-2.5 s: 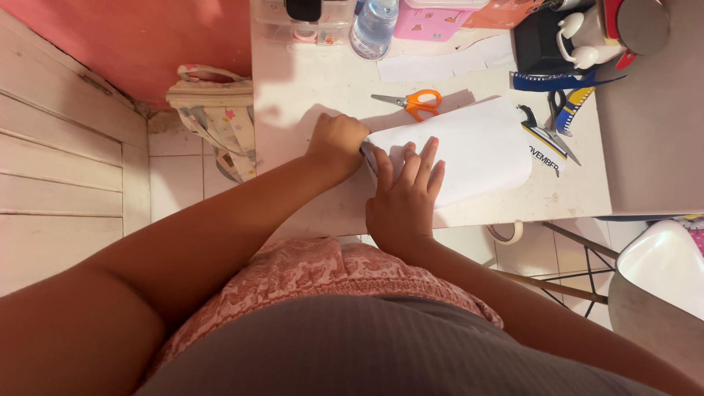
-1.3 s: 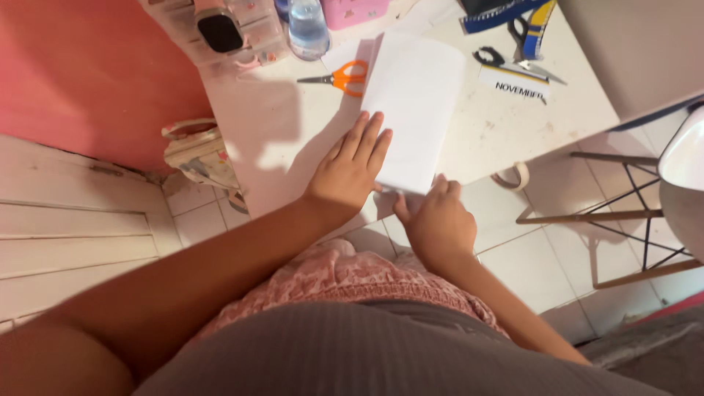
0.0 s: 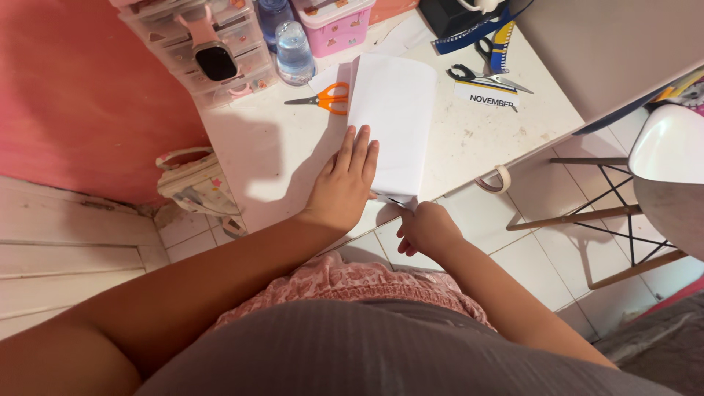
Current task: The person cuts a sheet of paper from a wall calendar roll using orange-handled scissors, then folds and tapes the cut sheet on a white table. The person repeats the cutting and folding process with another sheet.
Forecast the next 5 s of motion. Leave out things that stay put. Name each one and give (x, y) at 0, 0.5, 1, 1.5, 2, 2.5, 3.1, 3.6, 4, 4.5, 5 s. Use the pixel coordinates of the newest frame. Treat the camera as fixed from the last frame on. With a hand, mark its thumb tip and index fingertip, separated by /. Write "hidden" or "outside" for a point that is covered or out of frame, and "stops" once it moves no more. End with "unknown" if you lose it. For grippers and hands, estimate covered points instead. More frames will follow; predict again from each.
white folded paper package: (391, 126) (389, 123) (381, 124) (376, 121) (357, 117) (350, 104) (361, 99) (364, 105) (338, 109) (339, 119) (311, 101)
roll of tape: (494, 179) (494, 179) (494, 179) (494, 179) (494, 179) (494, 179) (494, 179) (494, 179) (494, 179) (458, 184) (455, 183)
left hand: (374, 196)/(371, 142) (369, 190)/(369, 141) (352, 186)/(364, 140) (352, 175)/(357, 135) (334, 182)/(350, 144) (340, 162)/(347, 130) (379, 162)/(365, 119) (370, 161)/(369, 121) (369, 147)/(357, 114) (406, 173)/(415, 155) (446, 160)/(441, 163)
right hand: (399, 207)/(402, 238) (396, 208)/(416, 215) (392, 206)/(402, 217) (396, 207)/(406, 225) (402, 191)/(406, 206) (414, 174)/(412, 188) (428, 179)/(426, 188) (436, 207)/(435, 213) (451, 222)/(457, 241) (452, 189)/(457, 192) (455, 195)/(455, 193)

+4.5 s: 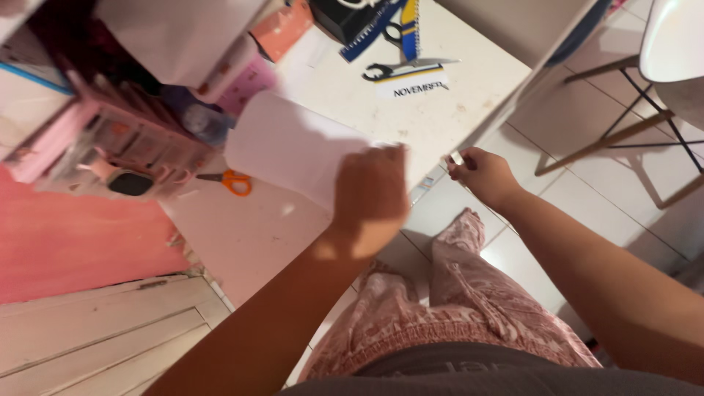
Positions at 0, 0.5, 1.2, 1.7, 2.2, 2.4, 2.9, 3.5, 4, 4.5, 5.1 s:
white folded paper package: (308, 148) (272, 138) stops
roll of tape: (454, 164) (449, 167) (459, 160) (472, 156) (456, 144) (452, 144) (443, 152) (443, 145) stops
black-handled scissors: (403, 64) (403, 64) (403, 64) (403, 64) (403, 64) (403, 64) (403, 64) (403, 64) (403, 64) (331, 46) outside
NOVEMBER calendar strip: (416, 86) (416, 86) (416, 86) (416, 86) (416, 86) (416, 86) (416, 86) (416, 86) (416, 86) (416, 86) outside
left hand: (391, 185)/(395, 161) (435, 140)/(433, 141) (438, 143)/(434, 146) (447, 131)/(448, 126) (443, 95)/(450, 90) (441, 95)/(445, 90) (433, 111)/(436, 107) (429, 103)/(433, 97) (444, 147)/(454, 121) (442, 161)/(445, 125) (438, 171)/(456, 138)
right hand: (450, 169)/(457, 166) (453, 180)/(453, 175) (473, 169)/(466, 175) (488, 156)/(482, 160) (456, 137)/(458, 147) (453, 136)/(455, 146) (440, 138)/(438, 146) (442, 129)/(443, 136) (472, 133)/(496, 144) (357, 49)/(346, 36) outside

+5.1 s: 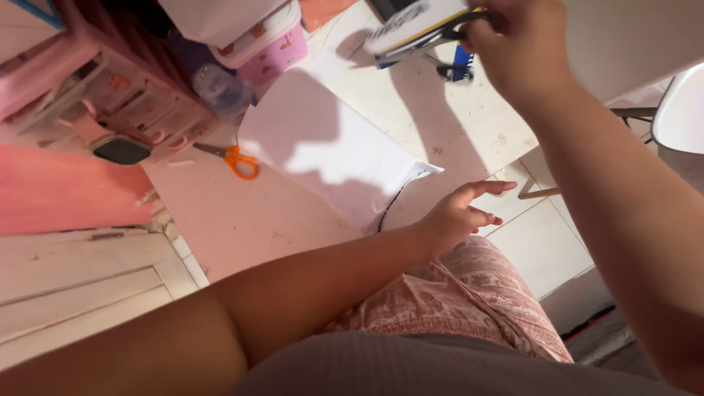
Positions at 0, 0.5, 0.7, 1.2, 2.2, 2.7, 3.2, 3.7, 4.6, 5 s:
white folded paper package: (330, 148) (330, 148) (330, 148) (330, 148) (330, 148) (330, 148) (330, 148) (330, 148) (321, 162) (323, 157)
black-handled scissors: (451, 35) (464, 103) (466, 103) (459, 104) (570, 169) (544, 155) (464, 149) (480, 169) stops
NOVEMBER calendar strip: (412, 27) (457, 69) (459, 83) stops
small piece of tape: hidden hidden hidden hidden hidden hidden (423, 210) (402, 180) (477, 136) (429, 140)
left hand: (489, 219)/(513, 188) (484, 210)/(507, 185) (491, 207)/(509, 183) (494, 200)/(508, 176) (499, 171)/(509, 132) (470, 145)/(436, 104) (412, 191)/(352, 137) (432, 213)/(386, 148) (310, 238)/(332, 189) (346, 234)/(368, 175)
right hand: (475, 21)/(463, 3) (501, 89)/(520, 63) (489, 114)/(494, 84) (473, 121)/(477, 111) (604, 196)/(566, 154) (577, 173)/(551, 141) (484, 156)/(491, 146) (427, 132)/(406, 139) (470, 72)/(469, 124) (426, 125)/(419, 130)

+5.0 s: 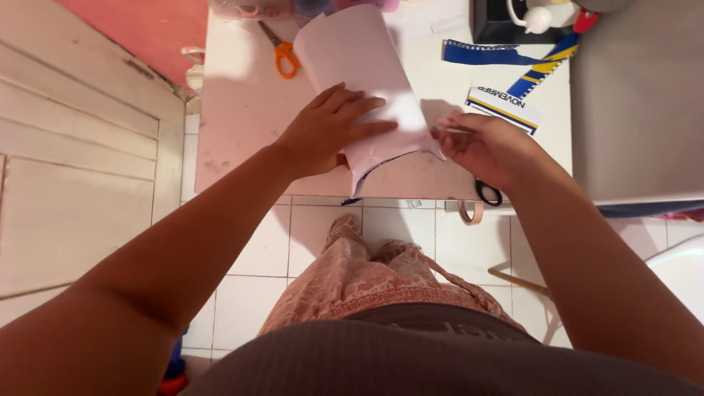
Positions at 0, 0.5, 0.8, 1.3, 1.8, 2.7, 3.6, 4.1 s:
white folded paper package: (363, 93) (367, 92) (368, 90) (394, 80) (409, 18) (376, 30) (372, 33) (376, 28)
small piece of tape: (455, 131) (532, 144) (553, 146) hidden hidden hidden hidden hidden
left hand: (343, 167)/(394, 124) (360, 139)/(433, 156) (338, 143)/(429, 160) (385, 160)/(489, 85) (442, 88)/outside (424, 89)/outside (428, 82)/outside (422, 92)/outside
right hand: (461, 116)/(452, 119) (549, 131)/(528, 139) (576, 154)/(559, 147) (612, 110)/(632, 40) outside outside outside outside

